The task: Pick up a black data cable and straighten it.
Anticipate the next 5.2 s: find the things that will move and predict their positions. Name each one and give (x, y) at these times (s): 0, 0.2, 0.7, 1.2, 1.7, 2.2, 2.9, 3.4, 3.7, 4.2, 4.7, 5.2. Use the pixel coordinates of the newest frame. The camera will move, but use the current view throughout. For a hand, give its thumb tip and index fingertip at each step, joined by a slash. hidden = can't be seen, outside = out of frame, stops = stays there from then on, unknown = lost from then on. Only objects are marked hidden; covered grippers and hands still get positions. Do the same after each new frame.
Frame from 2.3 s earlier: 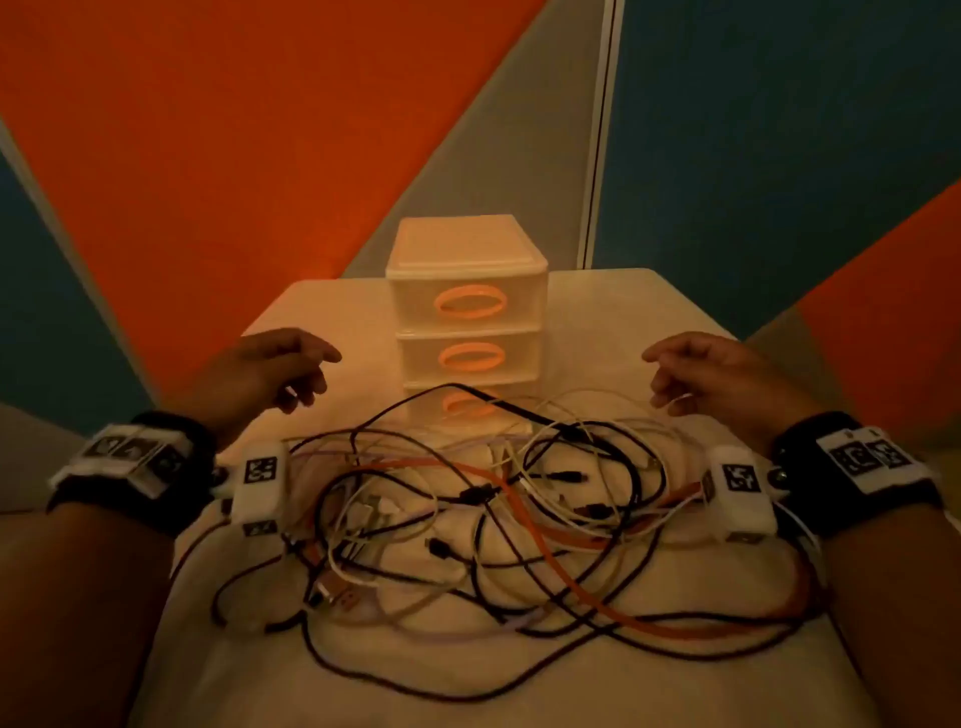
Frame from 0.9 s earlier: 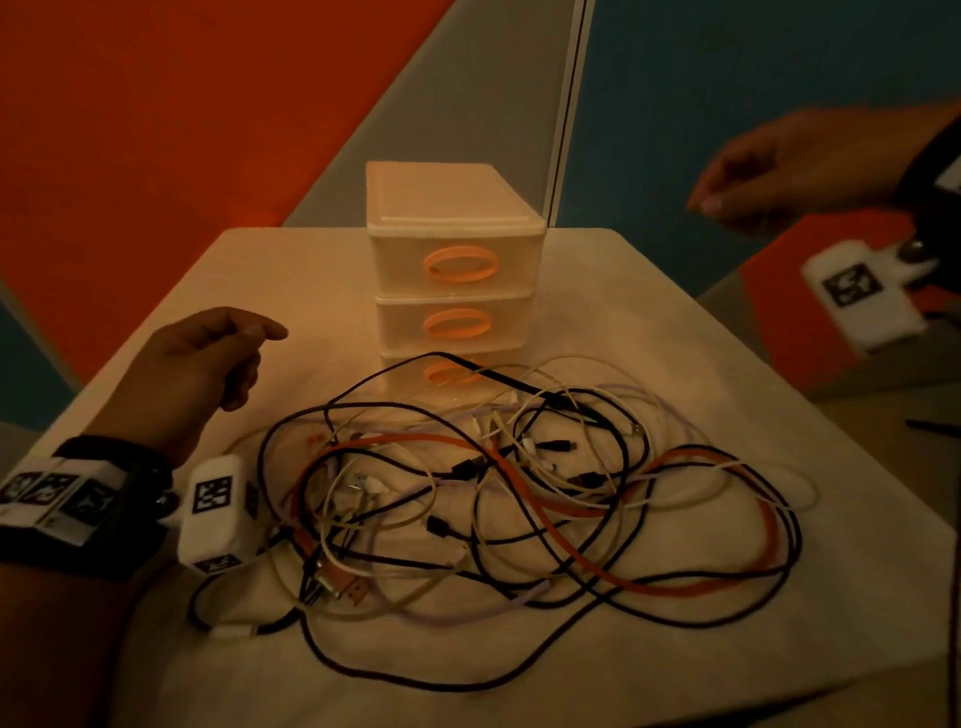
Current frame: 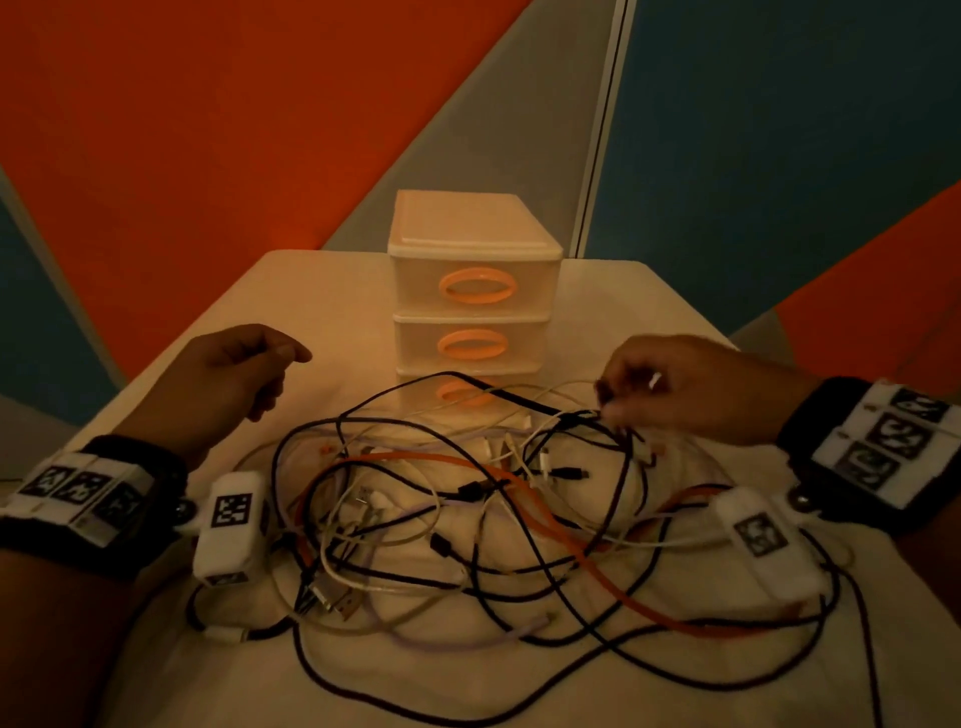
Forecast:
black USB data cable: (619, 488) (634, 473) (638, 238) (472, 315) (424, 319) (456, 331) (411, 372) (426, 368) (437, 365) (463, 360) (381, 378) (388, 368)
left hand: (286, 346)/(309, 363) (290, 343)/(312, 362) (278, 329)/(302, 347) (420, 317)/(450, 322) (272, 232)/(325, 270) (376, 303)/(420, 334) (286, 280)/(307, 294) (280, 251)/(305, 307) (319, 269)/(360, 307) (396, 315)/(386, 365) (306, 289)/(316, 319) (319, 291)/(322, 327)
right hand: (602, 414)/(604, 407) (682, 253)/(665, 260) (620, 75)/(599, 69) (476, 324)/(487, 287) (488, 352)/(477, 347) (511, 320)/(506, 332) (455, 396)/(442, 386) (497, 364)/(493, 378) (497, 360)/(483, 358) (498, 320)/(520, 353) (427, 411)/(436, 438) (451, 388)/(485, 423)

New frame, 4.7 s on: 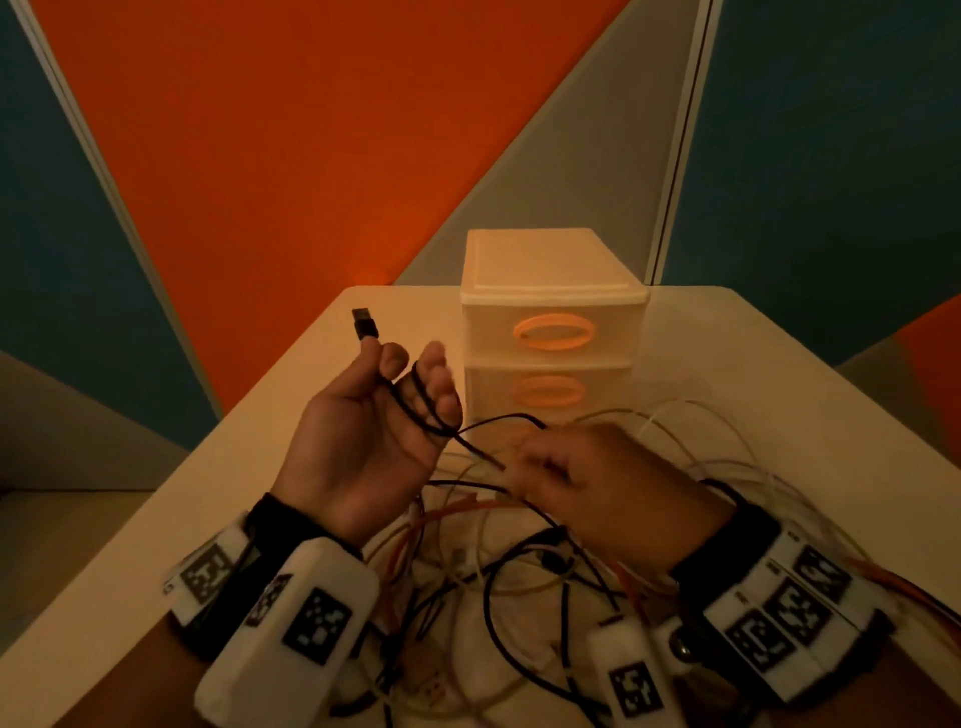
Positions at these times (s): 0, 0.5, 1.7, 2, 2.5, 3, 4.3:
black USB data cable: (455, 437) (463, 425) (425, 413) (521, 498) (476, 428) (467, 400) (494, 414)
left hand: (382, 341)/(391, 374) (395, 343)/(397, 382) (362, 319)/(367, 353) (514, 409)/(511, 466) (403, 353)/(414, 384) (414, 312)/(435, 354) (436, 328)/(460, 381)
right hand: (502, 468)/(512, 499) (527, 444)/(565, 484) (558, 436)/(562, 469) (569, 369)/(570, 385) (497, 469)/(519, 501) (513, 456)/(529, 475) (549, 399)/(589, 458)

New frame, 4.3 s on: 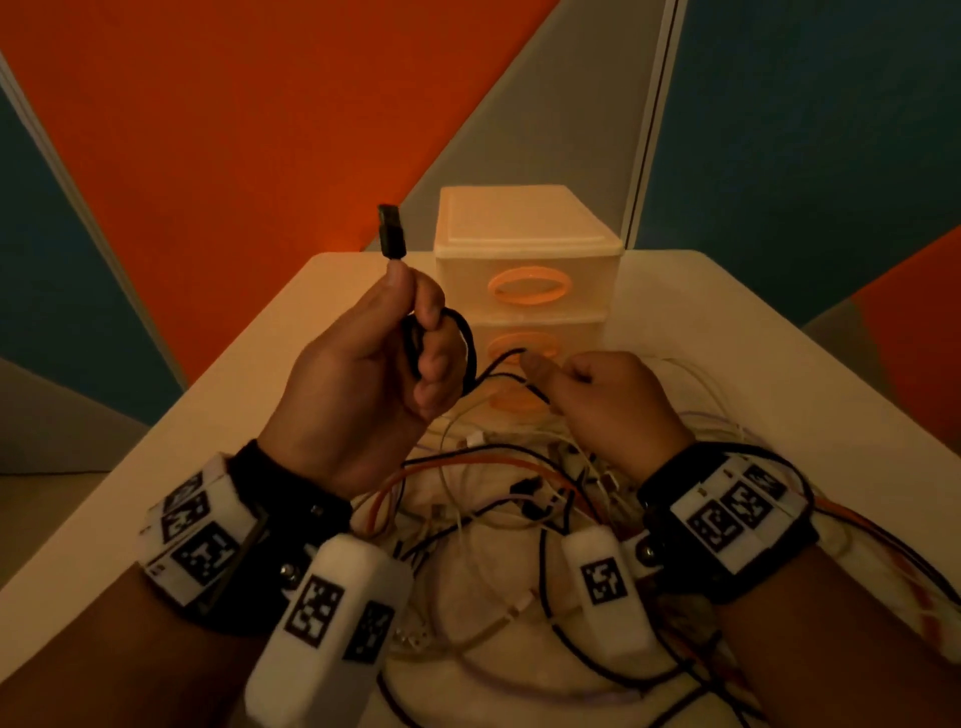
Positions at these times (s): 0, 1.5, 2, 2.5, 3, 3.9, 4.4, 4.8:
black USB data cable: (470, 368) (426, 336) (419, 338) (436, 351) (480, 388) (453, 361) (442, 349) (438, 352)
left hand: (409, 277)/(435, 330) (332, 256)/(352, 301) (332, 256)/(344, 309) (356, 265)/(363, 325) (435, 307)/(425, 366) (369, 287)/(382, 327) (352, 277)/(372, 307) (359, 282)/(377, 306)
right hand: (525, 353)/(565, 412) (498, 421)/(498, 449) (533, 363)/(521, 382) (527, 363)/(560, 419) (554, 345)/(566, 387) (520, 388)/(511, 440) (509, 392)/(494, 409) (522, 389)/(526, 421)

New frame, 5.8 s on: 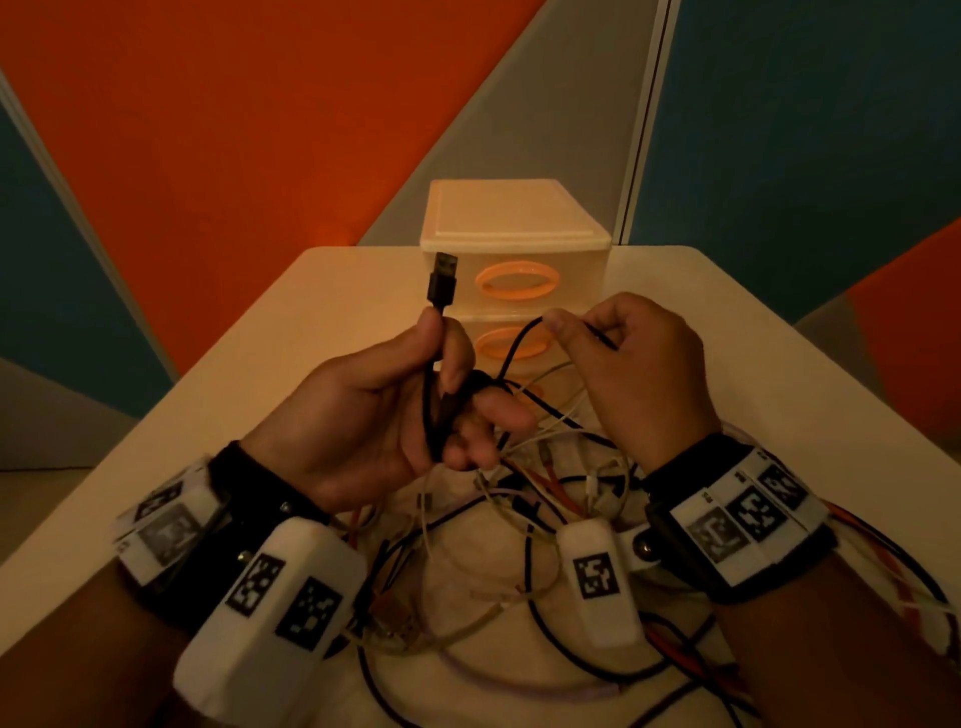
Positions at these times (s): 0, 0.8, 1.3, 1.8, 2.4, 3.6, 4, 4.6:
black USB data cable: (466, 390) (482, 369) (471, 385) (452, 377) hidden hidden (507, 478) hidden
left hand: (442, 319)/(452, 384) (399, 309)/(414, 344) (410, 301)/(415, 347) (400, 284)/(394, 334) unknown
right hand: (555, 310)/(579, 337) (477, 424)/(503, 439) (468, 424)/(453, 360) (447, 415)/(456, 381) unknown

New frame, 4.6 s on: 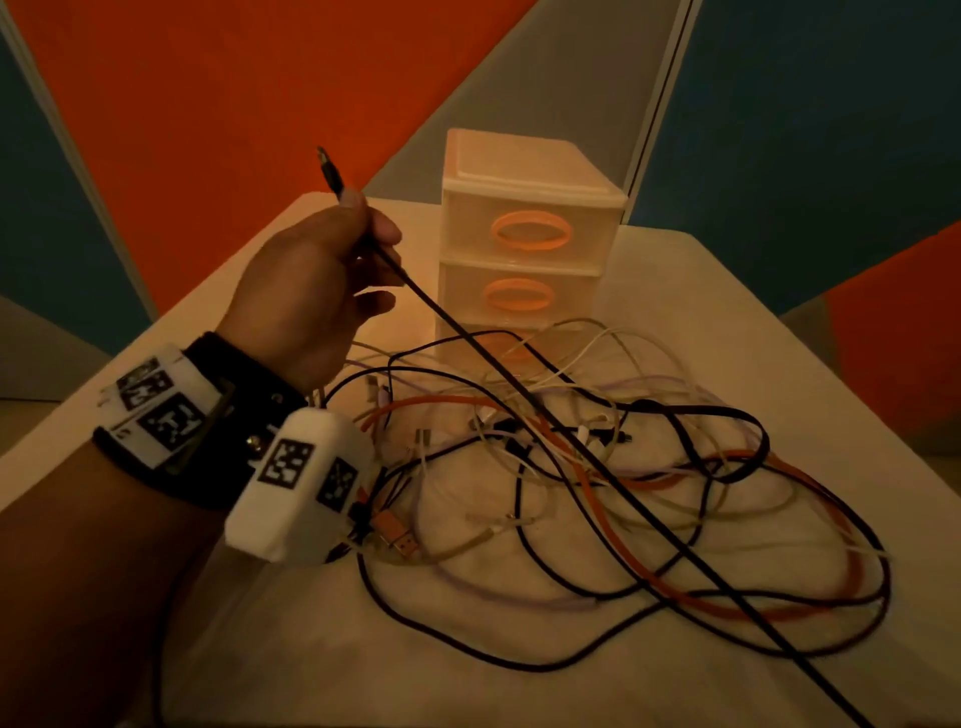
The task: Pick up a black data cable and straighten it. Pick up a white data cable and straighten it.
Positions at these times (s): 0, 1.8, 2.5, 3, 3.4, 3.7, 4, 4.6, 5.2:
black USB data cable: hidden hidden (467, 412) (530, 488) hidden hidden hidden hidden hidden

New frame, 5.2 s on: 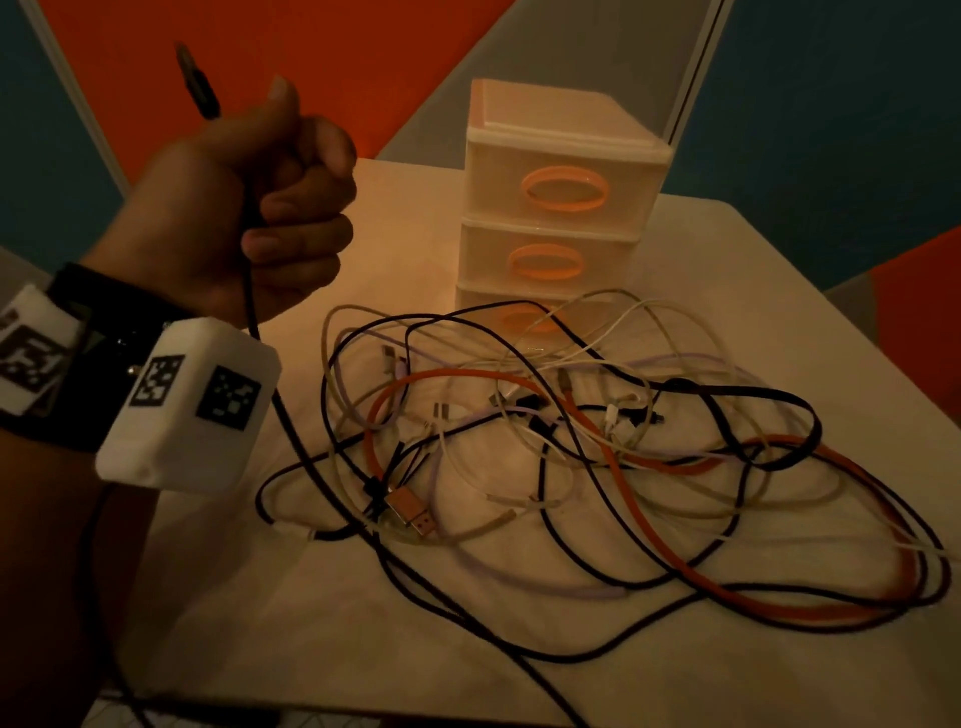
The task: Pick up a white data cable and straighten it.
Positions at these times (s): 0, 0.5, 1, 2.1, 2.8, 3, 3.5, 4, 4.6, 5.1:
black USB data cable: hidden (315, 514) (319, 525) (324, 516) (321, 522) (324, 523) (326, 371) (363, 380) (360, 402) (318, 421)
white USB data cable: (578, 353) (578, 353) (578, 353) (521, 439) (545, 229) (556, 227) (528, 278) (477, 331) (465, 278) (472, 287)

